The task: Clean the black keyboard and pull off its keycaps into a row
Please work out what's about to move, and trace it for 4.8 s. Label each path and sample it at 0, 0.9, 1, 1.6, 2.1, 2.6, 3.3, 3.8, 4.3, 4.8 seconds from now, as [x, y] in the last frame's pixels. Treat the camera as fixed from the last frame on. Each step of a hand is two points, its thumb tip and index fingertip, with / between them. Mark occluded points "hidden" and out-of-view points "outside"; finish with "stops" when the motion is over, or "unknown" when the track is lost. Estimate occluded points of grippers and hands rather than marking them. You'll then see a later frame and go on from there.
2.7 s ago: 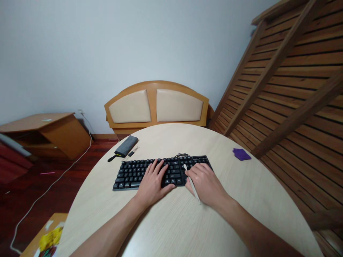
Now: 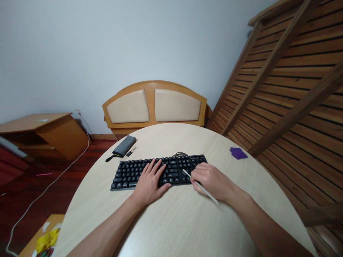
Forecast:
black keyboard: hidden [160, 171] [160, 171] [161, 171] [160, 170] [159, 170] [158, 170] [157, 168] [155, 166] [154, 166]
white toothbrush: [200, 186] [205, 178] [208, 174] [207, 167] [209, 173] [208, 185] [206, 165] [206, 178] [210, 171] [200, 159]
right hand: [195, 179]/[196, 184] [199, 178]/[197, 180] [201, 176]/[200, 178] [201, 165]/[200, 165] [204, 169]/[203, 172] [206, 178]/[206, 181] [200, 163]/[199, 162] [203, 172]/[203, 174] [203, 166]/[203, 169] [198, 163]/[192, 153]

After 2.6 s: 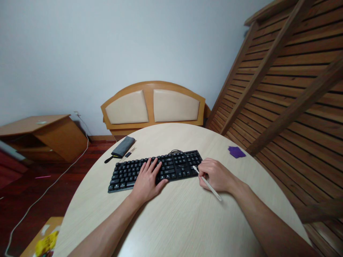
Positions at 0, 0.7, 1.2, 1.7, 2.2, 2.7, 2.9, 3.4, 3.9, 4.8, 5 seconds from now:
white toothbrush: [207, 183] [205, 164] [205, 177] [208, 170] [198, 158] [198, 158] [199, 161] [209, 177] [195, 154] [207, 151] [198, 154]
left hand: [166, 180]/[162, 162] [165, 180]/[162, 162] [164, 176]/[159, 160] [162, 174]/[156, 159] stops
right hand: [204, 177]/[204, 180] [198, 162]/[198, 162] [201, 171]/[202, 174] [201, 165]/[202, 168] [196, 162]/[191, 153] [197, 161]/[192, 154] [199, 163]/[192, 157] [209, 180]/[200, 172] [195, 153]/[192, 152] [210, 144]/[208, 150] [203, 147]/[200, 152]

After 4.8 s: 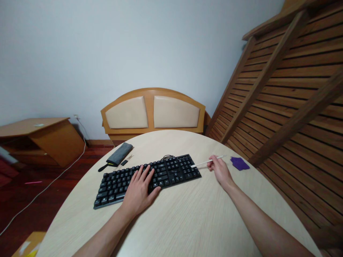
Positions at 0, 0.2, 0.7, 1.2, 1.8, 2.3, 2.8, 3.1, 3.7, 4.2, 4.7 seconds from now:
white toothbrush: [208, 161] [198, 165] [207, 164] [196, 164] [199, 162] [209, 160] [212, 160] [212, 161] [212, 165] [210, 161] [206, 169]
right hand: [211, 154]/[209, 160] [204, 157]/[200, 162] [211, 154]/[209, 161] [201, 158]/[197, 161] [204, 156]/[199, 160] [213, 154]/[209, 159] [217, 154]/[213, 158] [218, 153]/[214, 159] [216, 156]/[213, 162] [217, 155]/[213, 159] [202, 168]/[205, 173]

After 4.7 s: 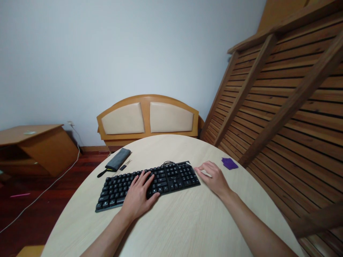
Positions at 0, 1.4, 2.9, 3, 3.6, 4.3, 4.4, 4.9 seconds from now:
black keyboard: [150, 183] [148, 184] hidden hidden [150, 183] [157, 189] stops
white toothbrush: [199, 170] [196, 186] [198, 191] [199, 193] [193, 187] [197, 185] [198, 185] [203, 208]
right hand: [196, 169]/[198, 173] [196, 185]/[197, 190] [194, 187]/[198, 194] [195, 188]/[200, 196] [191, 185]/[191, 189] [192, 181]/[195, 186] [193, 183]/[196, 189] [197, 203]/[202, 210]

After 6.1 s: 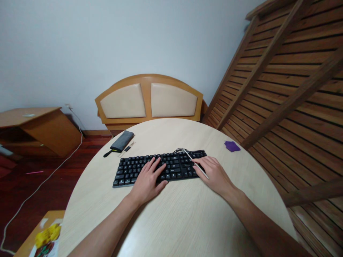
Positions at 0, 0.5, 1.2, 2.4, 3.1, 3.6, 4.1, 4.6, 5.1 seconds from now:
black keyboard: [163, 167] [163, 167] [163, 167] [182, 167] stops
white toothbrush: [196, 164] [202, 171] [194, 172] [195, 165] [200, 166] [197, 166] [198, 173] [203, 182] [194, 169]
right hand: [195, 167]/[191, 162] [202, 173]/[198, 173] [195, 175]/[190, 173] [195, 167]/[193, 166] [199, 168]/[197, 166] [197, 168]/[192, 166] [199, 174]/[196, 174] [205, 183]/[202, 185] [195, 171]/[191, 171]

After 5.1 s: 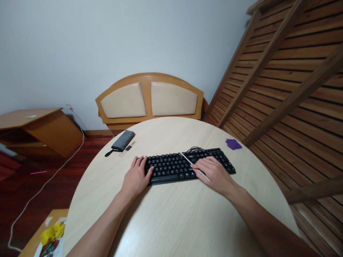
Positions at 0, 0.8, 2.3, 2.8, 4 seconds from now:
white toothbrush: [195, 167] [197, 177] [199, 185] [191, 169] [198, 186]
right hand: [196, 169]/[192, 169] [199, 179]/[196, 182] [202, 184]/[199, 191] [192, 174]/[186, 169] [202, 191]/[197, 192]

